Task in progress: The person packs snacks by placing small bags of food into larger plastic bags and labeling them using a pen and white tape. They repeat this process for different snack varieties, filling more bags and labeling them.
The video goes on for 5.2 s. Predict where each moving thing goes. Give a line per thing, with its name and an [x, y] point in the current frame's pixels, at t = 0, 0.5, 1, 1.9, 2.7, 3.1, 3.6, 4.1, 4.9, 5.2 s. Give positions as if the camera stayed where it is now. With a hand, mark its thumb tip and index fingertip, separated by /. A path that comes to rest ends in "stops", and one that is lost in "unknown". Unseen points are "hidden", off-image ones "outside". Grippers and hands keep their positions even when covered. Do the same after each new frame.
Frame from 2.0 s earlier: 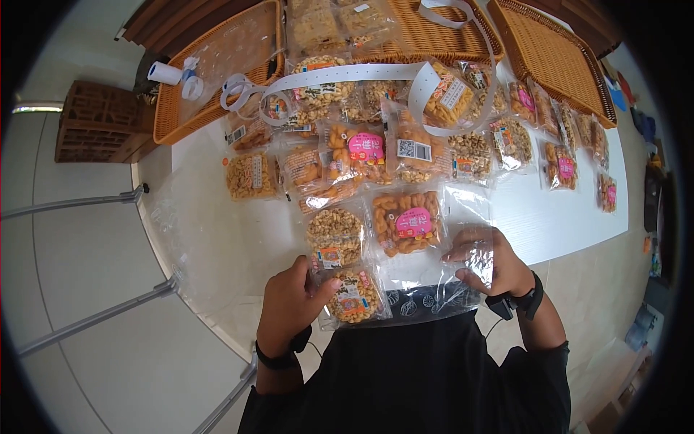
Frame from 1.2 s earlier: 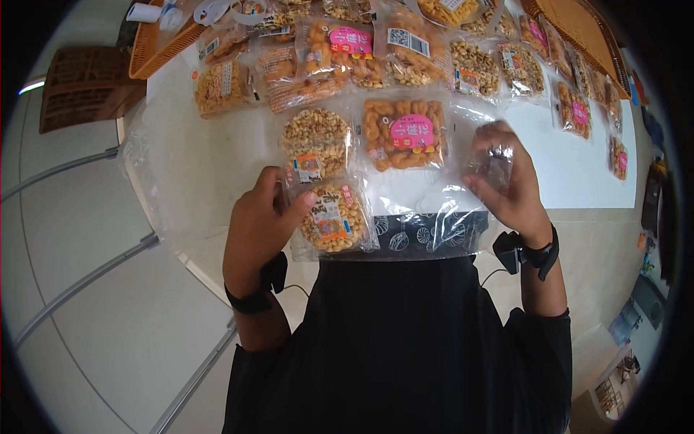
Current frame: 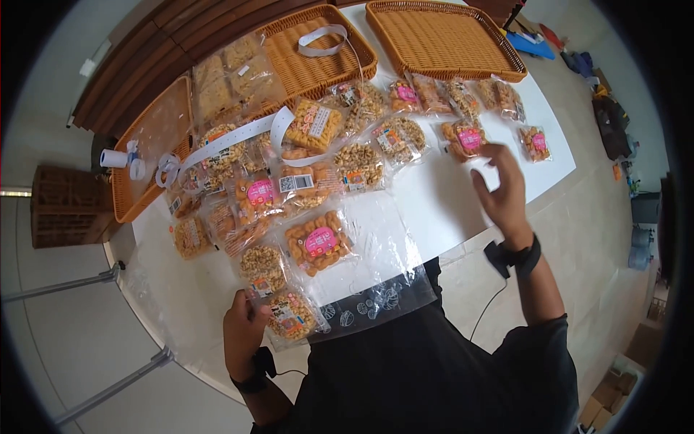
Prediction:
large clear plastic bag of snacks: [334, 269] [331, 265] [329, 269] [334, 269] [330, 270] [319, 280] [322, 283] [326, 283] [320, 282] [315, 281]
pink-label snack packet: [464, 139] [456, 161] [454, 168] [502, 94] [414, 242] [413, 230] [417, 258] [439, 268] [382, 288] [383, 272]
clear packet of brown snacks: [509, 101] [509, 101] [509, 101] [506, 86] hidden hidden hidden hidden hidden hidden
left hand: [267, 306]/[254, 300] [266, 303]/[253, 299] [268, 305]/[253, 302] [271, 309]/[255, 301] [257, 292]/[256, 298] [265, 298]/[255, 299] [269, 297]/[256, 295] stops
right hand: [479, 176]/[478, 151] [468, 187]/[454, 156] [464, 195]/[465, 146] [488, 88]/[504, 80] [429, 257]/[391, 232] [427, 249]/[381, 226] [427, 270]/[376, 240] [447, 289]/[397, 258] [395, 298]/[350, 270] [394, 281]/[348, 253]

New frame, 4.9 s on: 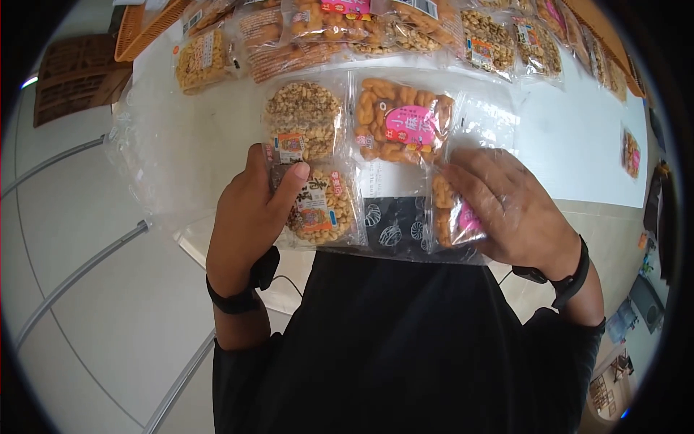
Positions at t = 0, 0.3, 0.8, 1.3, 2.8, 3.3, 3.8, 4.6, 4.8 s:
large clear plastic bag of snacks: [388, 165] [380, 160] [389, 156] [396, 153] [389, 151] [390, 154] [382, 158] [366, 157] [366, 157]
pink-label snack packet: [460, 208] [465, 188] [477, 188] [472, 193] [393, 199] [404, 197] [410, 199] stops
left hand: [303, 162]/[274, 165] [301, 164]/[271, 168] [305, 165]/[275, 167] [303, 162]/[285, 167] [287, 156]/[286, 169] [292, 159]/[280, 176] [302, 165]/[281, 171] [125, 327]/[109, 296] [59, 128]/[74, 120]
right hand: [474, 231]/[447, 165] [478, 206]/[454, 139] [479, 212]/[518, 132] [500, 186]/[509, 163] [632, 181]/[649, 181] [578, 169]/[585, 149] [451, 182]/[463, 170] [539, 137]/[539, 137] [533, 151]/[537, 146]

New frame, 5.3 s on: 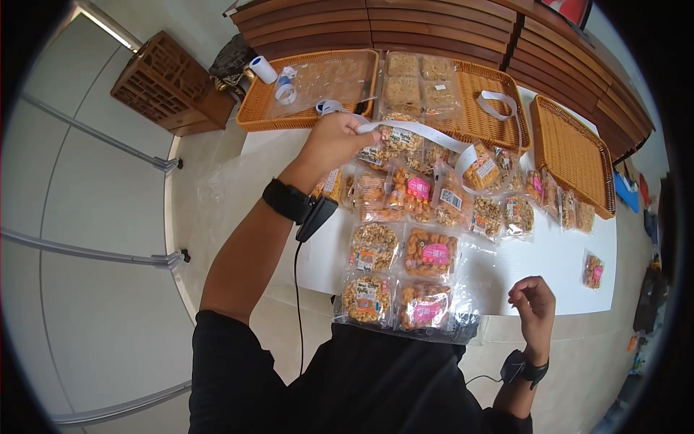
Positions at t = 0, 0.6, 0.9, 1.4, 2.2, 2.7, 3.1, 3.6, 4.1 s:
white label tape strip: [418, 128] [395, 185] [389, 198] [383, 199] [383, 186] [385, 147] [397, 161] [380, 135] [378, 128]
small white sticker label: hidden hidden hidden hidden hidden [381, 169] [419, 163] [451, 248] [450, 249]
left hand: [377, 136]/[365, 143] [375, 196]/[373, 182] [383, 204]/[380, 188] [367, 199]/[367, 189] [371, 182]/[370, 179] [373, 168]/[377, 170] [367, 168]/[372, 167] [350, 155]/[352, 147] [358, 146]/[360, 140]
right hand: [514, 291]/[518, 291] [393, 195]/[394, 181] [402, 199]/[403, 189] [418, 211]/[416, 201] [397, 193]/[393, 178] [393, 181]/[394, 167] [422, 173]/[419, 168] [457, 251]/[453, 244] [448, 251]/[446, 244]

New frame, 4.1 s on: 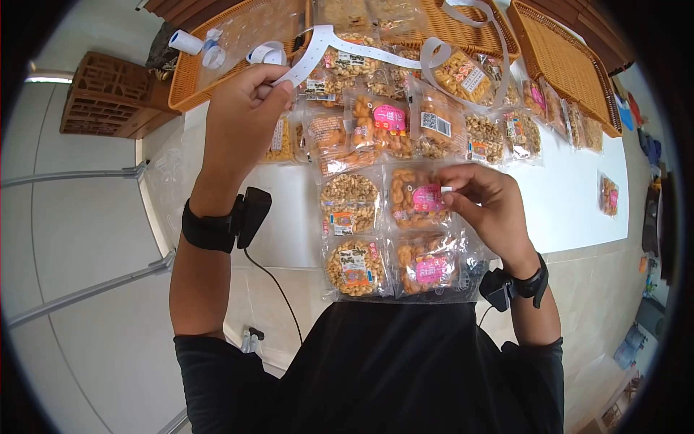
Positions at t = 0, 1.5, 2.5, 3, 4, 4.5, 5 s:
white label tape strip: [312, 54] [327, 67] [324, 34] [343, 49] stops
small white sticker label: [447, 190] [422, 194] stops
left hand: [288, 85]/[292, 76] [307, 94]/[309, 88] [279, 56]/[269, 47] [280, 83]/[248, 51] [251, 259]/[226, 245] [283, 240]/[240, 218] [298, 265]/[257, 235]
right hand: [445, 194]/[440, 185] [429, 238]/[429, 177] [502, 221]/[497, 184] [471, 359]/[493, 345] outside/[467, 404] outside/[449, 421] outside/[469, 396]

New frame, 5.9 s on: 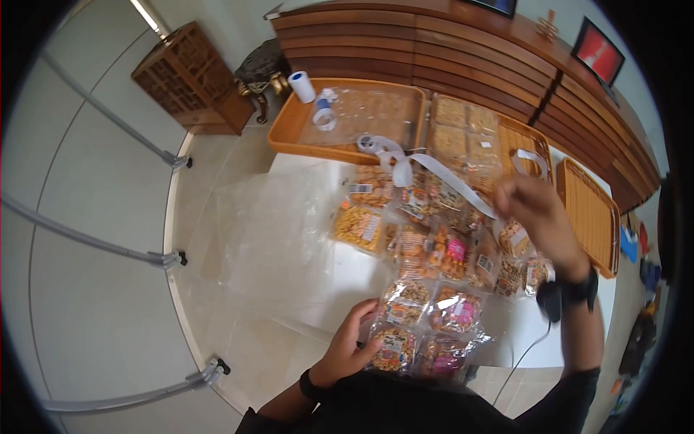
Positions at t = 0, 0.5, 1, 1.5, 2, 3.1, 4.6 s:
black pen: hidden hidden hidden hidden hidden [388, 129] [493, 129]
right hand: [501, 204]/[500, 210] [415, 138]/[413, 133] [405, 140]/[397, 135] [403, 142]/[401, 137] [404, 139]/[401, 135] [394, 141]/[385, 130] [494, 139]/[487, 127]

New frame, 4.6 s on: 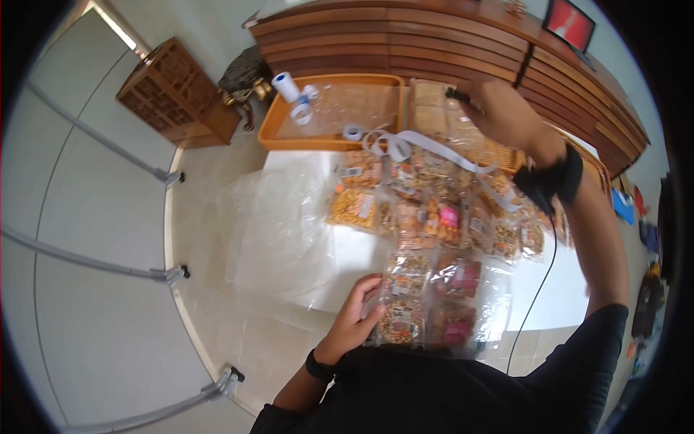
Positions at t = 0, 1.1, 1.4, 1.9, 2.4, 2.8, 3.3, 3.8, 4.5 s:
black pen: [464, 98] [533, 260] [538, 270] [528, 295] [502, 289] [498, 285] [498, 282] stops
left hand: [384, 307]/[381, 280] [387, 327]/[377, 293] [392, 326]/[380, 291] [455, 321]/[470, 278] [451, 327]/[466, 286] [449, 327]/[464, 287] [449, 326]/[460, 291] [449, 327]/[463, 287] [450, 326]/[467, 286]
right hand: [466, 106]/[459, 97] [578, 222]/[555, 264] [567, 234]/[557, 276] [545, 289]/[513, 285] [471, 272]/[472, 269] stops

